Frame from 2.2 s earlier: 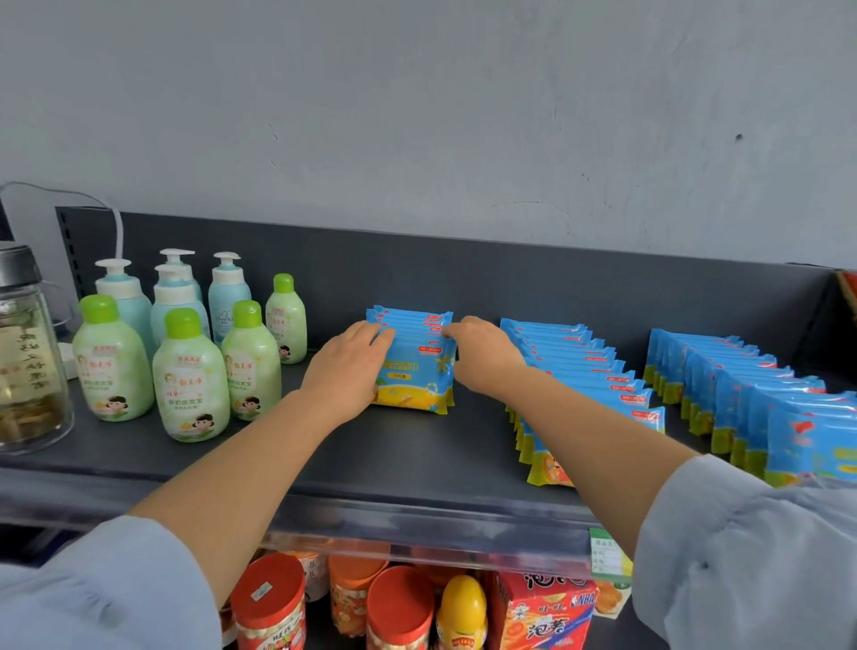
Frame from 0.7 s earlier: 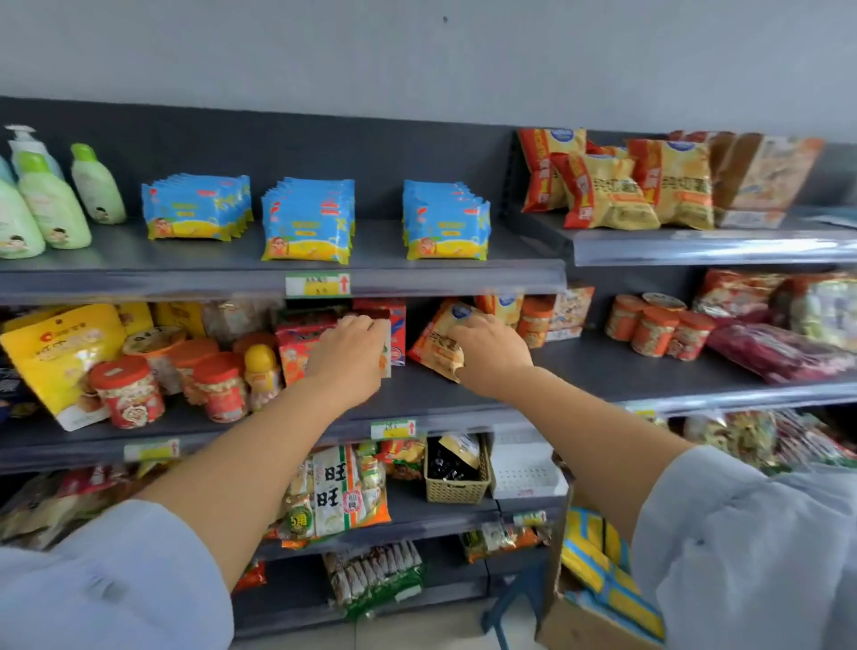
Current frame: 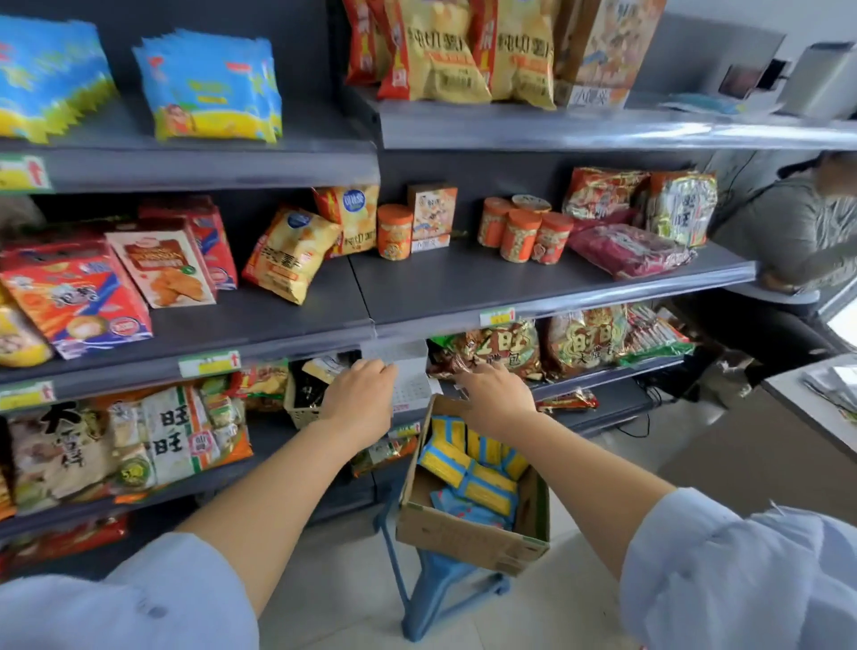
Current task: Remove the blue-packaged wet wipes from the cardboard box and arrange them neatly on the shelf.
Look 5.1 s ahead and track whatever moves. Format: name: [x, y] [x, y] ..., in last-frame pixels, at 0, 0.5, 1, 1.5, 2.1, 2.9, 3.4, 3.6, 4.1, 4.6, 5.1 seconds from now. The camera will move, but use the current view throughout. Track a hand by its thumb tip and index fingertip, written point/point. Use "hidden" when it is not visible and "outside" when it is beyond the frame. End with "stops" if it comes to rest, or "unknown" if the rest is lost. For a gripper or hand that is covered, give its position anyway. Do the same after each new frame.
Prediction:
blue and yellow wet wipes pack: [449, 503] [449, 503] [449, 503] [465, 516] [440, 480] [279, 398] outside outside outside outside outside
blue and yellow wet wipes pack: [475, 517] [475, 517] [475, 517] [478, 534] [486, 504] [332, 418] [89, 383] outside outside outside outside
left hand: [390, 403]/[392, 370] [448, 447]/[450, 430] [451, 497]/[445, 487] [450, 506]/[439, 499] [432, 462]/[438, 460] [247, 388]/[250, 380] outside outside outside outside outside
right hand: [467, 404]/[461, 382] [508, 454]/[500, 437] [504, 512]/[498, 509] [501, 527]/[494, 525] [493, 490]/[486, 490] [347, 400]/[345, 392] [105, 349]/[104, 336] [5, 314]/[6, 297] outside outside outside

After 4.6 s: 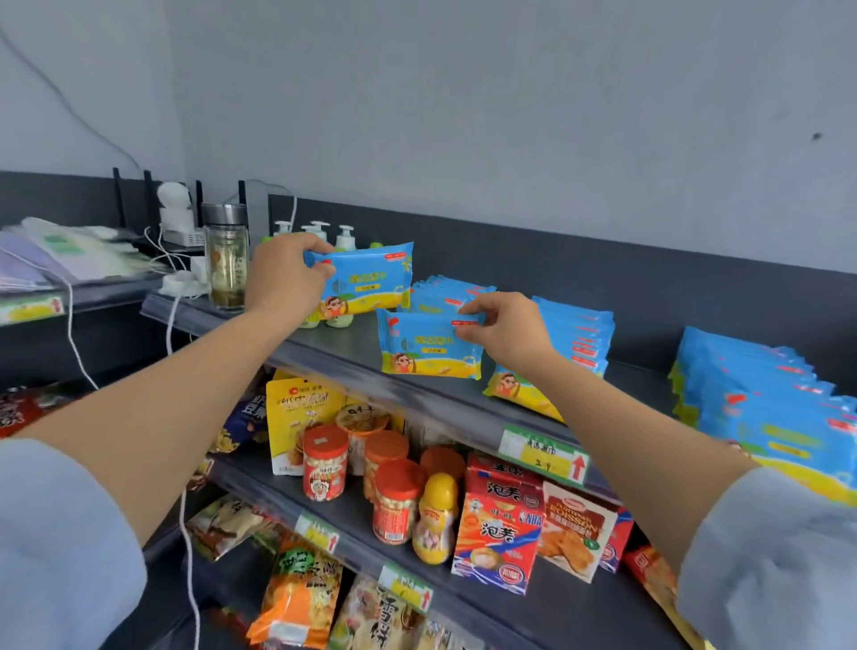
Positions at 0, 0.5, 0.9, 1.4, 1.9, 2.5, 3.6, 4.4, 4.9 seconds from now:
blue and yellow wet wipes pack: [362, 281] [355, 254] [378, 294] [412, 325] [426, 323] [423, 318] [428, 326] stops
blue and yellow wet wipes pack: [430, 344] [424, 322] [441, 324] [437, 303] [446, 302] hidden hidden hidden hidden
left hand: [325, 258]/[327, 247] [327, 235]/[333, 226] [361, 273]/[365, 265] [396, 320]/[400, 291] [407, 323]/[409, 288] [415, 325]/[417, 282] [842, 599]/[853, 525] outside outside
right hand: [456, 327]/[462, 311] [449, 309]/[455, 295] [468, 310]/[456, 301] [470, 304]/[466, 299] [476, 307]/[466, 296] [461, 318]/[467, 298] outside outside outside

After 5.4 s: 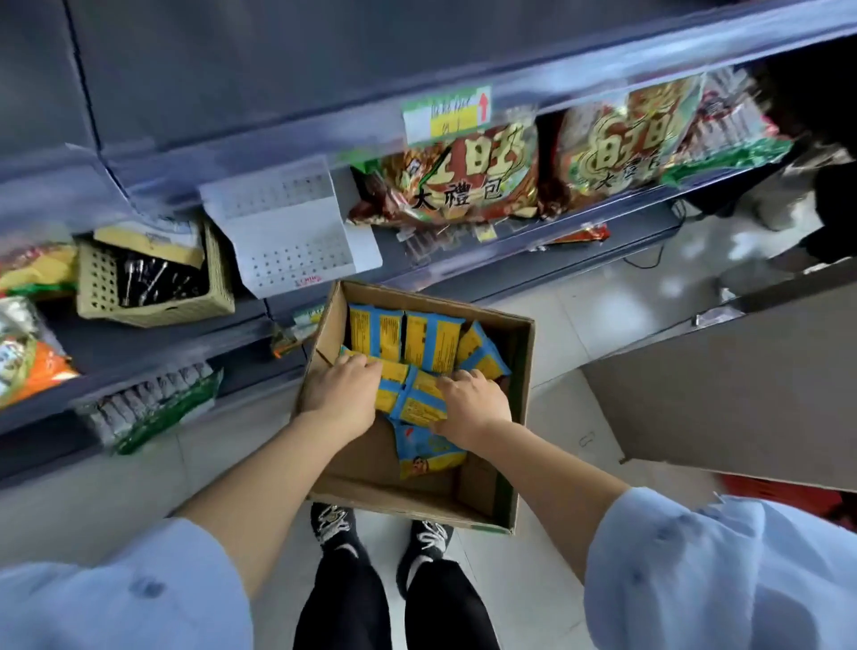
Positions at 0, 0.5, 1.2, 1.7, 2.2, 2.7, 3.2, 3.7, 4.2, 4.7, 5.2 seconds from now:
blue and yellow wet wipes pack: [380, 385] [381, 394] [372, 395] [243, 391] outside hidden hidden hidden hidden hidden hidden
blue and yellow wet wipes pack: [426, 399] [426, 400] [438, 382] [355, 329] outside hidden hidden hidden hidden hidden hidden
left hand: [364, 397]/[373, 368] [363, 394]/[382, 354] [376, 379]/[360, 352] [230, 391]/[215, 361] outside unknown
right hand: [429, 418]/[440, 380] [438, 430]/[440, 381] [447, 370]/[459, 348] [381, 327]/[378, 291] outside unknown

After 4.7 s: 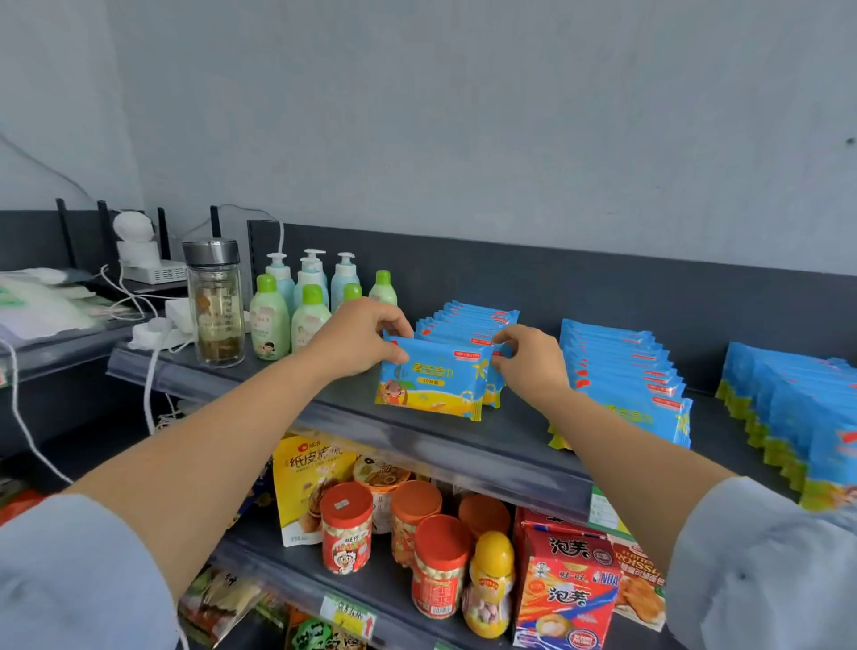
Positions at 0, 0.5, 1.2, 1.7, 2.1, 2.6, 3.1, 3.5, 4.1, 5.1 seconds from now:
blue and yellow wet wipes pack: [434, 378] [449, 376] [449, 373] [450, 370] [451, 369] [457, 377] [457, 377] hidden hidden hidden
left hand: [406, 360]/[410, 343] [423, 359]/[430, 336] [424, 371]/[438, 329] [421, 365]/[433, 330] [426, 374]/[431, 328] [459, 377]/[462, 327] [728, 528]/[723, 457] outside outside outside
right hand: [496, 356]/[495, 341] [508, 358]/[500, 336] [513, 353]/[502, 337] [511, 349]/[503, 336] [509, 353]/[503, 333] [527, 376]/[533, 345] outside outside unknown

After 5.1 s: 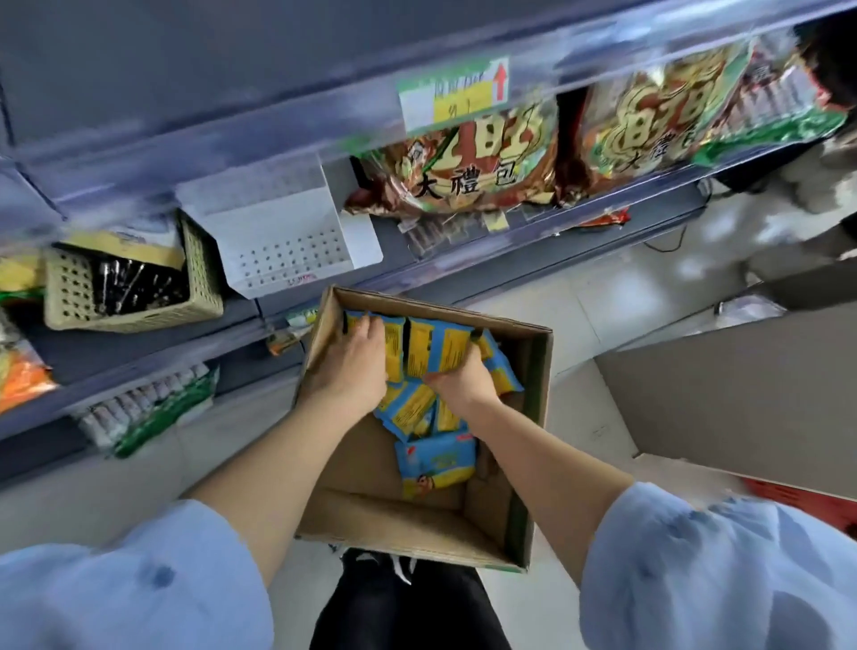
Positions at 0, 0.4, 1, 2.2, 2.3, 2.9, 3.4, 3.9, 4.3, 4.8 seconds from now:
blue and yellow wet wipes pack: [378, 343] [370, 346] [378, 363] [382, 368] [379, 380] [383, 396] [364, 403] [365, 375] [328, 398] outside
blue and yellow wet wipes pack: [437, 348] [426, 360] [439, 347] [443, 411] [442, 414] [443, 399] [444, 401] [436, 401] [409, 394] [62, 559]
left hand: [379, 369]/[374, 313] [375, 362]/[386, 325] [387, 414]/[384, 364] [363, 347]/[369, 339] [357, 353]/[374, 343] [363, 397]/[379, 371] [383, 477]/[381, 404] [356, 405]/[368, 362] [300, 396]/[297, 388] outside
right hand: [421, 368]/[460, 346] [431, 354]/[450, 352] [449, 335]/[452, 348] [468, 408]/[473, 384] [469, 407]/[470, 381] [456, 393]/[462, 375] [467, 398]/[466, 382] [456, 402]/[456, 378] [434, 380]/[439, 361] [10, 516]/[39, 443]

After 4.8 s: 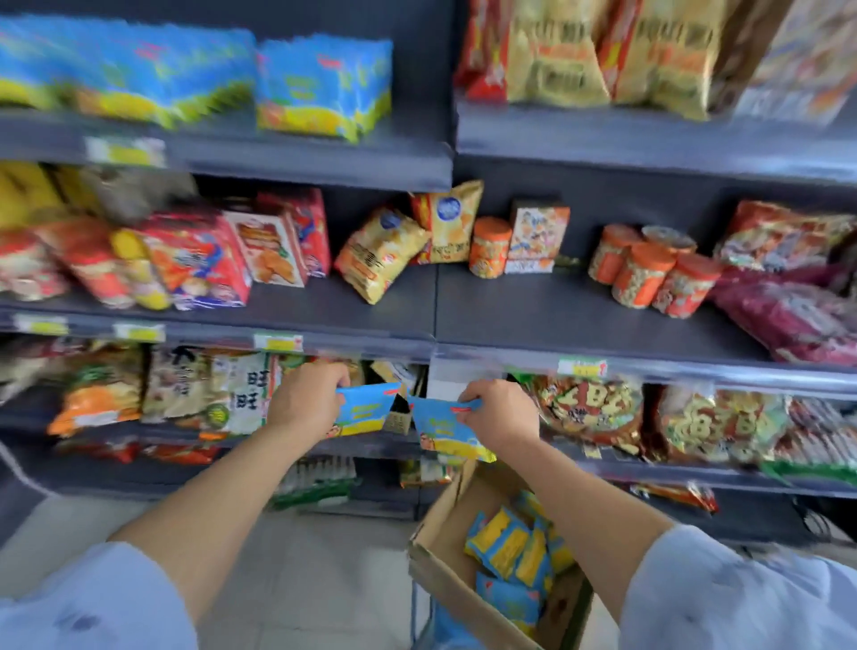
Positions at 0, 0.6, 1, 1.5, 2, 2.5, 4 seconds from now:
blue and yellow wet wipes pack: [362, 409] outside outside outside outside outside outside
blue and yellow wet wipes pack: [450, 428] [183, 303] outside outside outside outside outside
left hand: [336, 391]/[341, 388] outside outside outside outside outside outside
right hand: [456, 407]/[460, 398] [191, 273]/[194, 256] outside outside outside outside [16, 48]/[10, 20]

